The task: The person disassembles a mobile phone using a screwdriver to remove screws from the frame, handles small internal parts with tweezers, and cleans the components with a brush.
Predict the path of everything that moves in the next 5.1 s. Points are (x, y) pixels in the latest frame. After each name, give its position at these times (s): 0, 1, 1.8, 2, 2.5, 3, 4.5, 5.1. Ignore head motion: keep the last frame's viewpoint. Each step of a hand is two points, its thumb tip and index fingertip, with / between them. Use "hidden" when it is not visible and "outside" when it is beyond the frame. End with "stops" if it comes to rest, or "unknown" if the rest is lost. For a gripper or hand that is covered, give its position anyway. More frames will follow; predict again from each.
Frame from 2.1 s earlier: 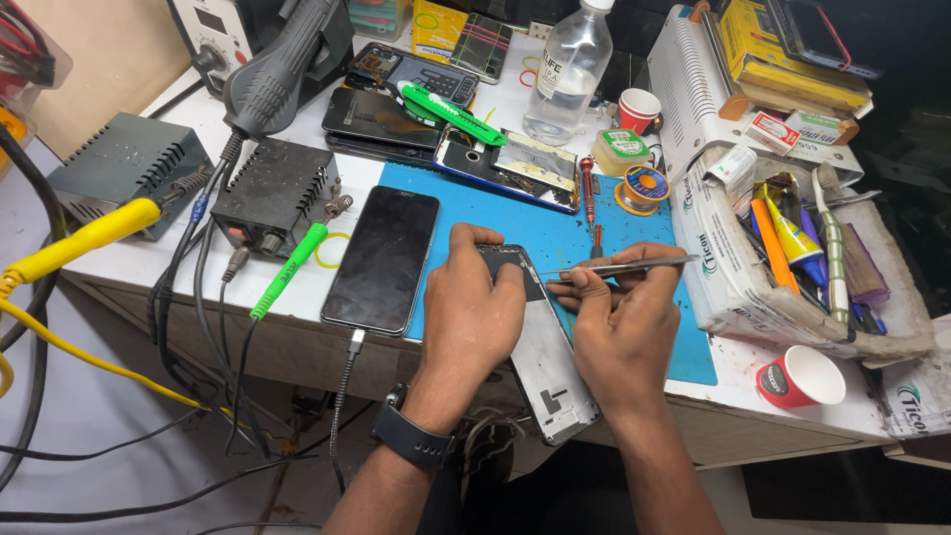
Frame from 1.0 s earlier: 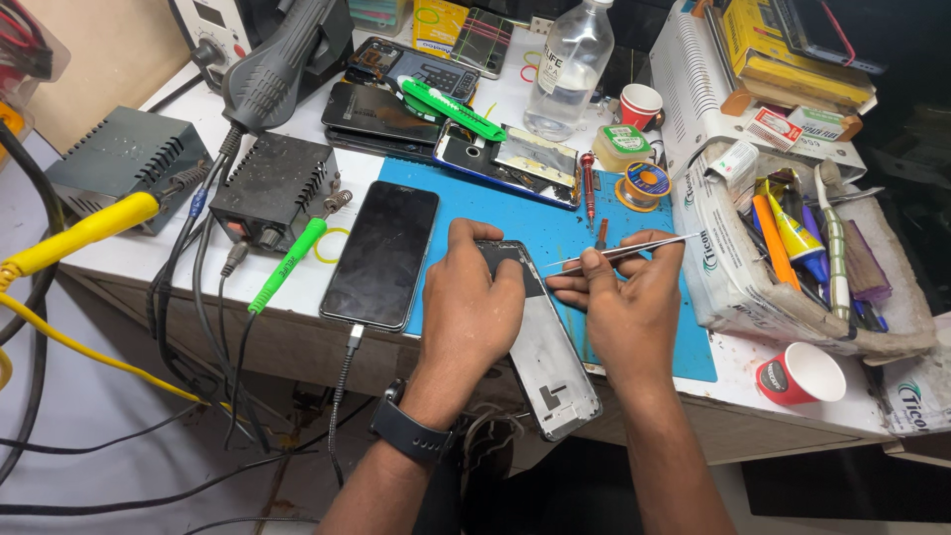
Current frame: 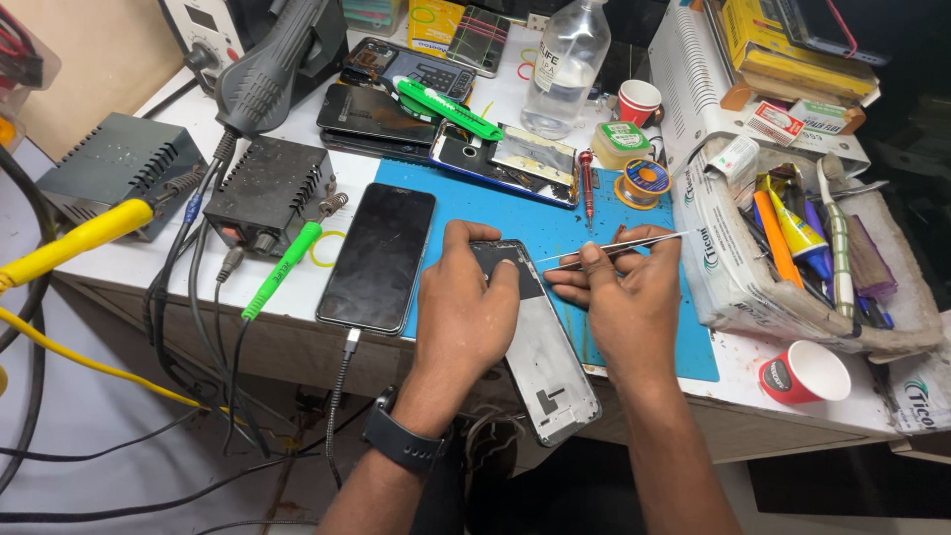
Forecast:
phone frame with grey and black plate: (538, 343) (533, 343) (535, 344) (534, 344) (533, 344) (546, 355) (575, 374) (584, 387)
metal tweezers: (617, 248) (616, 255) (608, 234) (618, 262) (627, 271) (662, 263) (696, 275) (695, 274)
left hand: (504, 265)/(488, 237) (499, 266)/(483, 240) (499, 265)/(482, 240) (498, 265)/(482, 237) (498, 264)/(481, 236) (519, 265)/(505, 236) (555, 297)/(537, 261) (559, 309)/(543, 273)
right hand: (593, 247)/(622, 238) (579, 256)/(612, 244) (575, 243)/(605, 230) (581, 259)/(613, 245) (595, 267)/(630, 254) (583, 301)/(626, 303) (602, 308)/(657, 308) (601, 304)/(655, 313)

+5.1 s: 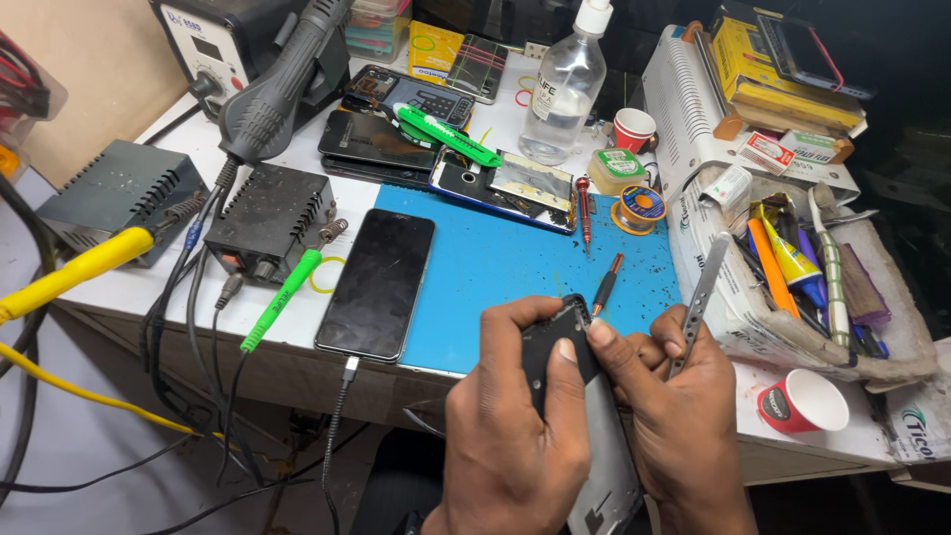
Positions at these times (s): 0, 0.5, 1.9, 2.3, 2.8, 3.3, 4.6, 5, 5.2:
phone frame with grey and black plate: (588, 421) (587, 425) (539, 376) (539, 376) (539, 375) (539, 373) (521, 409) stops
metal tweezers: (697, 308) (713, 303) (635, 381) (635, 381) (585, 328) (583, 312) (624, 350) (645, 354) (668, 295)
left hand: (564, 344)/(548, 307) (565, 350)/(551, 314) (506, 296)/(491, 273) (504, 296)/(491, 274) (501, 294)/(491, 278) (501, 290)/(489, 276) (540, 326)/(515, 291) stops
right hand: (604, 335)/(658, 346) (609, 341)/(670, 344) (583, 353)/(588, 325) (581, 352)/(582, 327) (547, 315)/(549, 285) (538, 295)/(539, 270) (577, 334)/(578, 304) (596, 333)/(615, 313) (621, 297)/(653, 285)

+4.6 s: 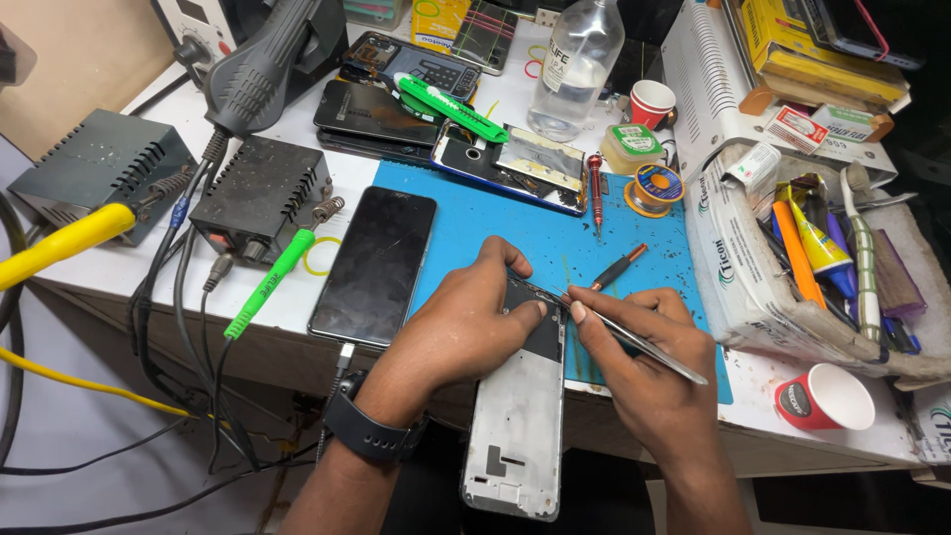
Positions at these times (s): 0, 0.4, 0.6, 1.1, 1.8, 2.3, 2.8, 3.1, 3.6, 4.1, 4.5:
phone frame with grey and black plate: (520, 398) (518, 400) (517, 401) (528, 419) (540, 440) (503, 394) (477, 323) (474, 337) (472, 361) (467, 372) (467, 375)
metal tweezers: (632, 337) (653, 341) (681, 279) (761, 273) (755, 300) (724, 317) (693, 321) (660, 360) (641, 376) (626, 390) (607, 397)
left hand: (541, 311)/(515, 273) (539, 314)/(516, 273) (537, 307)/(513, 273) (559, 306)/(546, 270) (577, 323)/(581, 277) (635, 429)/(517, 290) (550, 341)/(481, 264) (550, 349)/(484, 271) (548, 361)/(480, 290) (543, 370)/(467, 303) (539, 372)/(466, 306)
right hand: (581, 320)/(583, 287) (601, 319)/(622, 297) (629, 280)/(665, 267) (726, 292)/(681, 330) (654, 344)/(712, 348) (649, 324)/(673, 344) (664, 313)/(647, 304) (600, 334)/(603, 311) (591, 345)/(590, 319) (579, 348)/(585, 318) (569, 352)/(577, 322)

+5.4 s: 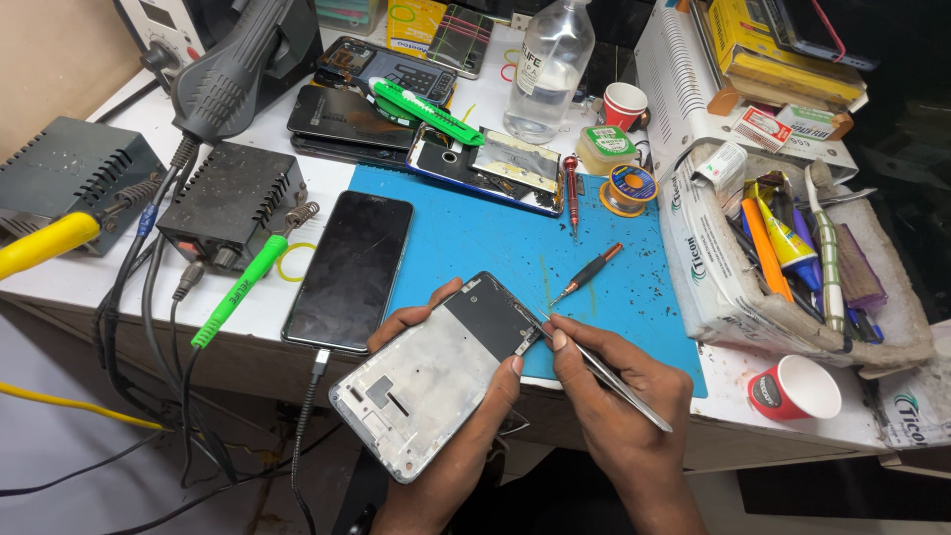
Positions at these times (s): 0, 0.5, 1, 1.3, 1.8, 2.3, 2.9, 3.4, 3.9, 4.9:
metal tweezers: (612, 379) (600, 387) (612, 381) (605, 380) (614, 381) (610, 372) (619, 382) (616, 382) (609, 383) (599, 342)
right hand: (561, 343)/(562, 317) (553, 342)/(558, 314) (558, 341)/(561, 317) (556, 337)/(561, 313) (559, 342)/(562, 319) (553, 337)/(555, 312) (573, 349)/(591, 348) (566, 349)/(585, 350) (563, 346)/(579, 351) (556, 314)/(567, 313)

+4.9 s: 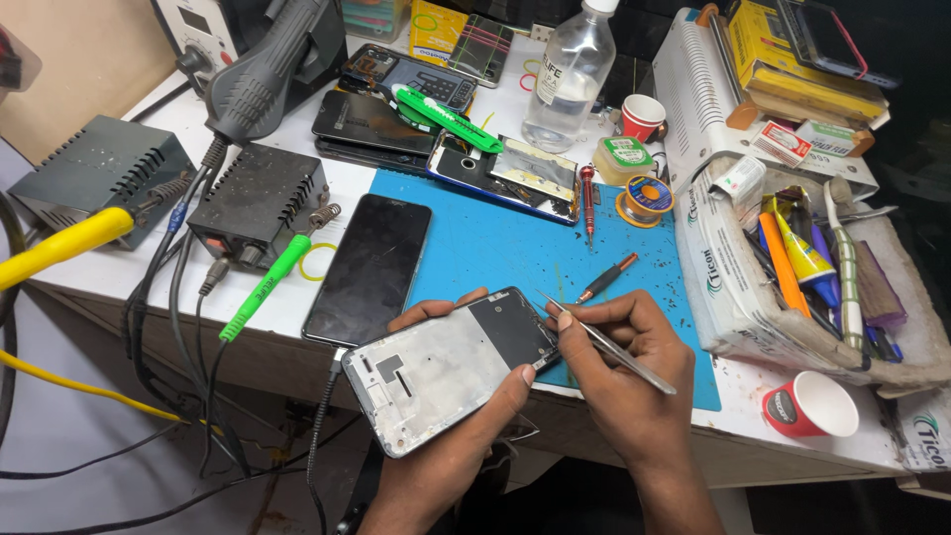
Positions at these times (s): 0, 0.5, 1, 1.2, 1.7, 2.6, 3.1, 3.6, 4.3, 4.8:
metal tweezers: (612, 349) (607, 354) (603, 363) (603, 360) (598, 344) (605, 347) (588, 325) (609, 276) (605, 274) (598, 278)
right hand: (569, 321)/(580, 319) (563, 324)/(576, 326) (559, 327)/(576, 332) (559, 327)/(575, 331) (553, 313)/(569, 317) (552, 309)/(571, 316) (549, 300)/(569, 303) (562, 283)/(597, 266) (556, 272)/(587, 264) (554, 282)/(585, 271)

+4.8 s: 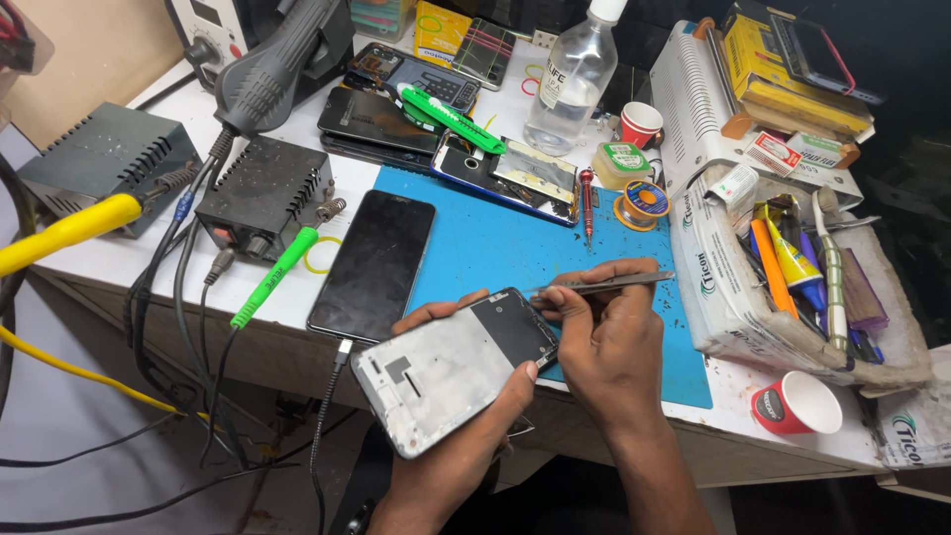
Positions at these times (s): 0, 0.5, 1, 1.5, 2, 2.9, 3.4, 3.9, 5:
phone frame with grey and black plate: (453, 369) (498, 457) (599, 482) (463, 372) (459, 370) (455, 367) (453, 369) (455, 365) (509, 274)
metal tweezers: (606, 284) (674, 291) (682, 286) (650, 303) (616, 311) (598, 305) (598, 296) (605, 303) (659, 342)
left hand: (529, 378)/(460, 310) (533, 475)/(469, 374) (450, 441)/(472, 372) (549, 384)/(470, 309) (536, 375)/(465, 306) (532, 373)/(460, 307) (530, 371)/(459, 308) (530, 371)/(460, 305) (517, 261)/(467, 206)
right hand: (564, 287)/(594, 277) (666, 280)/(693, 275) (665, 276)/(694, 270) (617, 288)/(653, 288) (571, 303)/(603, 302) (551, 298)/(577, 302) (555, 292)/(579, 292) (558, 291)/(582, 296) (619, 339)/(658, 331)

